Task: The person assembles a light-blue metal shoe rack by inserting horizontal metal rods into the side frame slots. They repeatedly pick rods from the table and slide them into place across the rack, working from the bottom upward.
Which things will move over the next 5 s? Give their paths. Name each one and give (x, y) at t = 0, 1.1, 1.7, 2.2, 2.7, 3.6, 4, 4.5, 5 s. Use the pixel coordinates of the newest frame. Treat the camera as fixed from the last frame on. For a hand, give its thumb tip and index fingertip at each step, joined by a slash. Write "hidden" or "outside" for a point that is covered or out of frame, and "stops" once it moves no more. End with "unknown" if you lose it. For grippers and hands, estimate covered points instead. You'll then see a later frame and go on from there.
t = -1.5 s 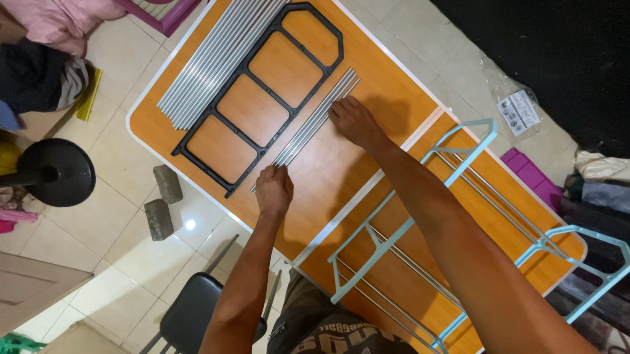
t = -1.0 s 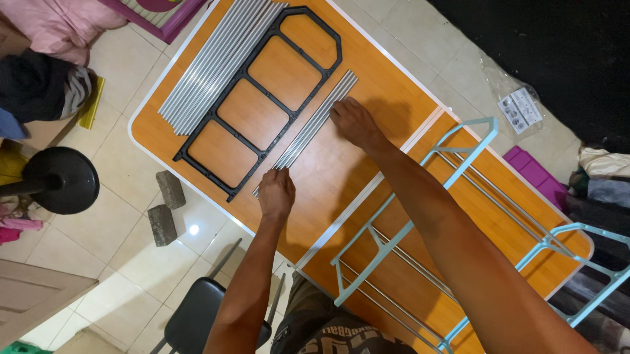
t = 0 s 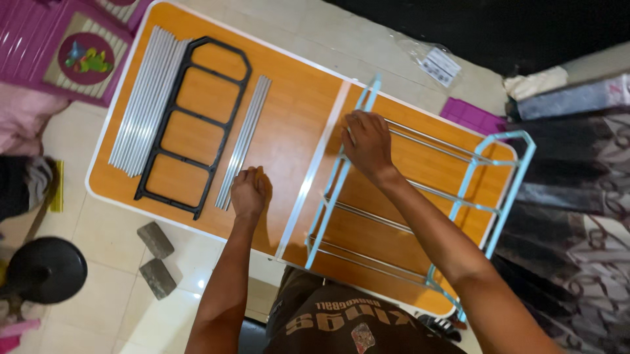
silver metal rod: (380, 271) (380, 271) (407, 254) (407, 256) (406, 255) (410, 255) (406, 254) (405, 256) (428, 267)
light-blue shoe rack: (413, 195) (413, 195) (426, 190) (426, 193) (422, 190) (423, 188) (419, 185) stops
left hand: (261, 177)/(259, 168) (329, 207)/(324, 201) (341, 204)/(330, 215) (350, 192)/(340, 204) (351, 190)/(341, 201) (351, 191)/(339, 202) (350, 191)/(340, 202) (350, 198)/(345, 188) (404, 238)/(404, 230)
right hand: (344, 130)/(347, 117) (385, 217)/(390, 208) (346, 227)/(348, 228) (336, 226)/(340, 228) (333, 228)/(341, 232) (333, 228)/(349, 233) (337, 230)/(343, 226) (364, 242)/(371, 235) (452, 273)/(461, 268)

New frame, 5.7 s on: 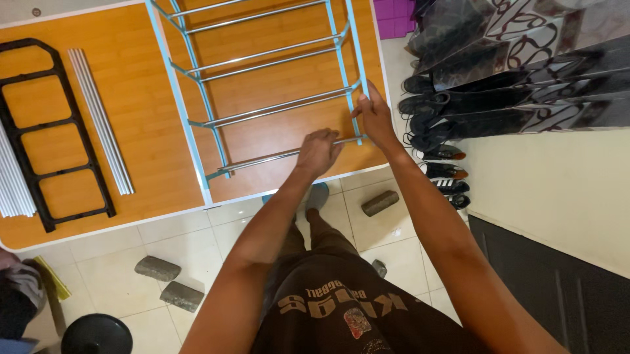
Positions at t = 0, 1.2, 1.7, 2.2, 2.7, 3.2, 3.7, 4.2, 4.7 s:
silver metal rod: (286, 154) (280, 152) (281, 152) (285, 152) (285, 152) (286, 150) (282, 150) (278, 148) (274, 149)
light-blue shoe rack: (268, 73) (261, 71) (256, 85) stops
left hand: (342, 144)/(337, 135) (356, 140)/(343, 141) (340, 139)/(339, 137) (341, 141)/(338, 138) (301, 151)/(305, 139) (269, 159)/(275, 148) (256, 158)/(259, 151) (236, 162)/(237, 157) (229, 166)/(226, 159)
right hand: (361, 95)/(361, 78) (359, 97)/(360, 81) (364, 113)/(364, 99) (352, 145)/(350, 134) (350, 141)/(348, 137) (329, 148)/(324, 142) (322, 150)/(313, 142) (322, 144)/(314, 138) (321, 142)/(314, 136)

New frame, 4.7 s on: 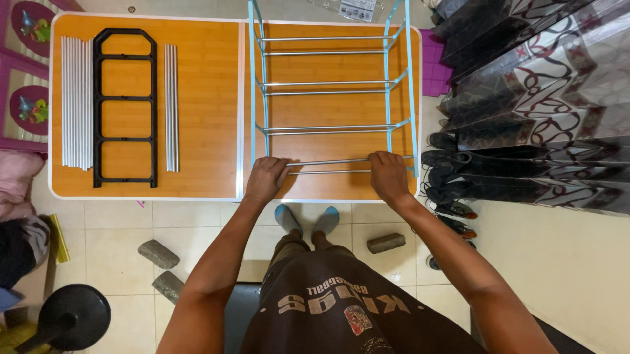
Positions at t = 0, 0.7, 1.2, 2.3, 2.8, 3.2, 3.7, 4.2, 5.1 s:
silver metal rod: (333, 161) (315, 145) (284, 118) (195, 133) (185, 137) (181, 141) (187, 120) stops
left hand: (289, 168)/(288, 161) (259, 160)/(261, 150) (234, 170)/(233, 161) (183, 183)/(185, 184) (178, 184)/(180, 185) (178, 186)/(177, 185) (206, 170)/(201, 161) (269, 139)/(260, 129) (255, 155)/(247, 146)
right hand: (375, 164)/(370, 157) (355, 143)/(351, 136) (299, 98)/(292, 91) (181, 108)/(182, 107) (170, 110)/(172, 107) (169, 101)/(165, 100) (206, 87)/(209, 81) (329, 222)/(304, 195) (281, 142)/(282, 142)

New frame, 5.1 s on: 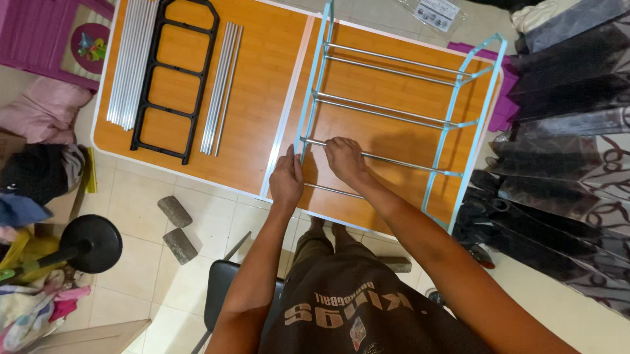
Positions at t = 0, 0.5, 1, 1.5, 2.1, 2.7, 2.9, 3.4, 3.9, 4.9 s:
light-blue shoe rack: (382, 124) (383, 122) (384, 124) (383, 124) (381, 129) (381, 129) (381, 129) (385, 134) (383, 133) (388, 135)
left hand: (298, 156)/(292, 145) (298, 156)/(294, 146) (298, 156)/(294, 152) (296, 157)/(295, 158) (303, 159)/(291, 146) (399, 173)/(403, 164) (423, 179)/(426, 169) (452, 189)/(442, 187) (455, 190)/(441, 186) (413, 178)/(413, 176)
right hand: (326, 148)/(327, 148) (307, 139)/(311, 143) (304, 140)/(312, 146) (310, 144)/(323, 148) (353, 157)/(359, 147) (464, 190)/(477, 183) (470, 202)/(481, 196) (475, 203)/(472, 193) (476, 202)/(472, 192) (480, 205)/(489, 195)

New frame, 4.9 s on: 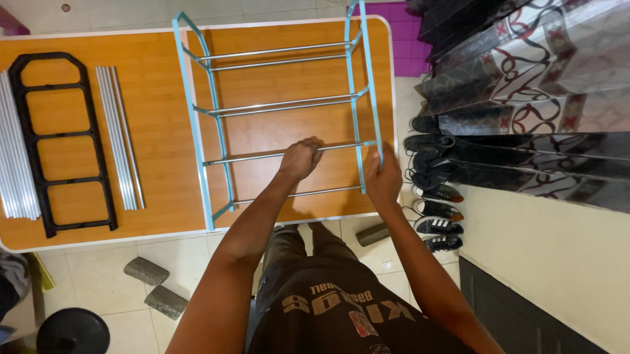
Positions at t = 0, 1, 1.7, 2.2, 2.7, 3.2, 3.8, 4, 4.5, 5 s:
silver metal rod: (288, 152) (286, 155) (285, 153) (280, 151) (273, 149) (245, 147) (181, 146) (149, 150) (125, 151) (128, 160)
light-blue shoe rack: (285, 120) (264, 133) stops
left hand: (321, 151)/(322, 149) (295, 157)/(296, 149) (233, 166)/(236, 158) (232, 163)/(235, 158) (229, 164)/(230, 154) (198, 171)/(198, 164) (152, 203)/(150, 197) (138, 216)/(137, 208) (141, 210)/(145, 210) (151, 213)/(155, 215)
right hand: (377, 153)/(383, 140) (346, 150)/(345, 149) (342, 154)/(339, 142) (335, 148)/(329, 136) (338, 137)/(337, 130) (306, 129)/(302, 122) (221, 109)/(212, 105) (180, 103)/(169, 99) (127, 107)/(124, 107) (127, 117)/(127, 116)

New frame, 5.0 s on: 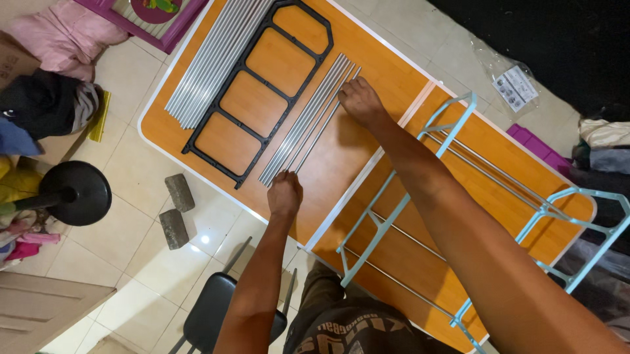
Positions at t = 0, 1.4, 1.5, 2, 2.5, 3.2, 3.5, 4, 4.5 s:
silver metal rod: (466, 196) (466, 196) (466, 196) (466, 196) (449, 189) (451, 194) (452, 195) (449, 197) (463, 200)
light-blue shoe rack: (465, 225) (465, 225) (465, 225) (465, 225) (453, 205) (455, 207) (455, 208) (454, 212) (466, 215)
left hand: (294, 179)/(294, 182) (354, 182)/(353, 170) (370, 185)/(367, 173) (387, 191)/(376, 179) (377, 189)/(367, 193) (377, 190)/(367, 195) (376, 190)/(366, 191) (378, 193)/(369, 186) (433, 210)/(436, 196)
right hand: (347, 99)/(347, 98) (456, 168)/(465, 161) (465, 182)/(470, 179) (442, 189)/(447, 186) (399, 155)/(399, 158) (395, 155)/(401, 164) (394, 157)/(401, 165) (404, 166)/(413, 158) (516, 239)/(531, 237)

